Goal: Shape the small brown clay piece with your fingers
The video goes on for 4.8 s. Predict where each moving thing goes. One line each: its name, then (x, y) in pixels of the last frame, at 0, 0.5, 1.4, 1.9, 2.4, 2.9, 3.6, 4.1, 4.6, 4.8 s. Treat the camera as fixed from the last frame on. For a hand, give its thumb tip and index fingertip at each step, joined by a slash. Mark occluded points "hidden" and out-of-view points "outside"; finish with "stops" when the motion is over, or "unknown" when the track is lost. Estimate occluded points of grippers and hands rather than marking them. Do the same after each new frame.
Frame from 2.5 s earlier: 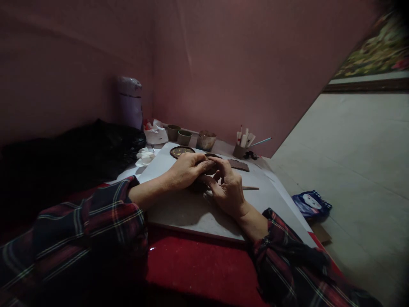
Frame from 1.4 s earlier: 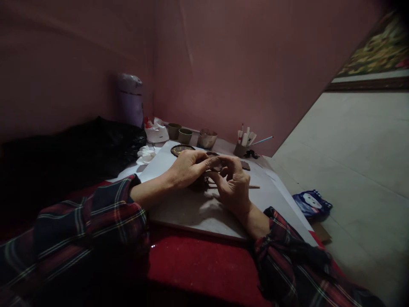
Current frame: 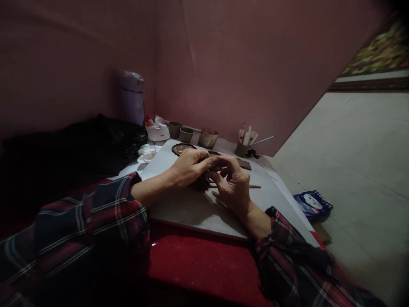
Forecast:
left hand: (220, 158)/(206, 171) (221, 158)/(212, 170) (223, 160)/(212, 173) (222, 158)/(211, 171) (222, 162)/(212, 174) (223, 160)/(217, 172) (224, 165)/(222, 171) (221, 163)/(210, 175) (218, 161)/(215, 168) (218, 161)/(212, 169)

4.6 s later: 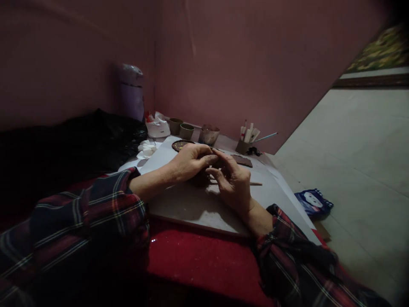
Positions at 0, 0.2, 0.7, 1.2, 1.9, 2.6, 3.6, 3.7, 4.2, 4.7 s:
left hand: (218, 157)/(215, 164) (218, 156)/(212, 165) (217, 153)/(217, 162) (222, 163)/(221, 157) (221, 163)/(218, 159) (221, 163)/(217, 159) (223, 161)/(220, 162) stops
right hand: (207, 169)/(211, 150) (212, 166)/(214, 154) (217, 161)/(216, 153) (223, 161)/(220, 148) (221, 168)/(214, 154) (208, 170)/(212, 152) (211, 169)/(210, 153) stops

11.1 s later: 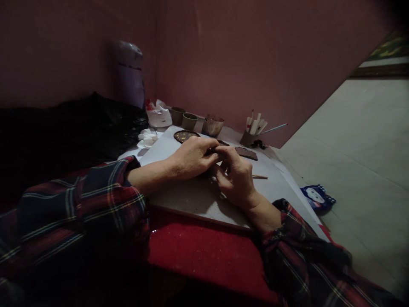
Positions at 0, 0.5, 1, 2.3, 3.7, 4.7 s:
left hand: (219, 155)/(219, 158) (218, 154)/(219, 157) (218, 155)/(219, 157) (217, 155)/(218, 158) (221, 152)/(223, 154) (228, 150)/(227, 146)
right hand: (214, 164)/(212, 152) (214, 165)/(212, 152) (215, 165)/(212, 152) (215, 165)/(212, 152) (215, 162)/(215, 150) (221, 156)/(224, 144)

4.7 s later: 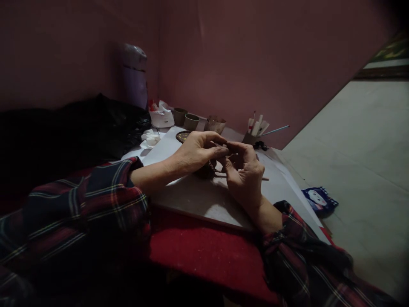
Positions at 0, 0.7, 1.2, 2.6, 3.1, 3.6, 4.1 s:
left hand: (230, 151)/(229, 148) (226, 150)/(228, 145) (228, 149)/(224, 148) (234, 149)/(224, 145) (225, 149)/(223, 147) (231, 134)/(220, 145) (234, 152)/(223, 149)

